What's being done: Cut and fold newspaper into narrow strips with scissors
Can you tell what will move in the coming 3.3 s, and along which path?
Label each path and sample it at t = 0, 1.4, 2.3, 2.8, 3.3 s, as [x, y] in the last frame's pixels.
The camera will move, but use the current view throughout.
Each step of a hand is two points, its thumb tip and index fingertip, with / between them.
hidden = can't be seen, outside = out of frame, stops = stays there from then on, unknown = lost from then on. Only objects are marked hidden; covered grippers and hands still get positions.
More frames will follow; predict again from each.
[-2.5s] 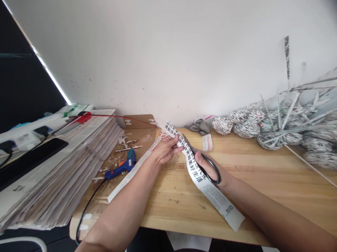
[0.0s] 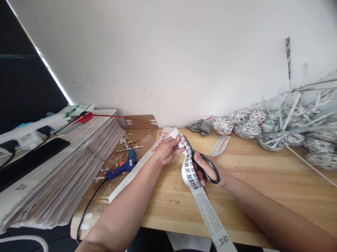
black-handled scissors: [198, 159] [197, 159] [198, 157] [224, 141] [247, 156]
newspaper strip with bold black headline: [192, 178] [190, 180] [175, 186] [179, 185] [174, 190]
left hand: [182, 137]/[182, 138] [183, 138]/[182, 139] [187, 139]/[185, 142] [175, 129]/[175, 134] [176, 130]/[176, 135]
right hand: [194, 151]/[195, 170] [193, 151]/[198, 170] [195, 150]/[198, 168] [217, 140]/[226, 146] [246, 156]/[256, 164]

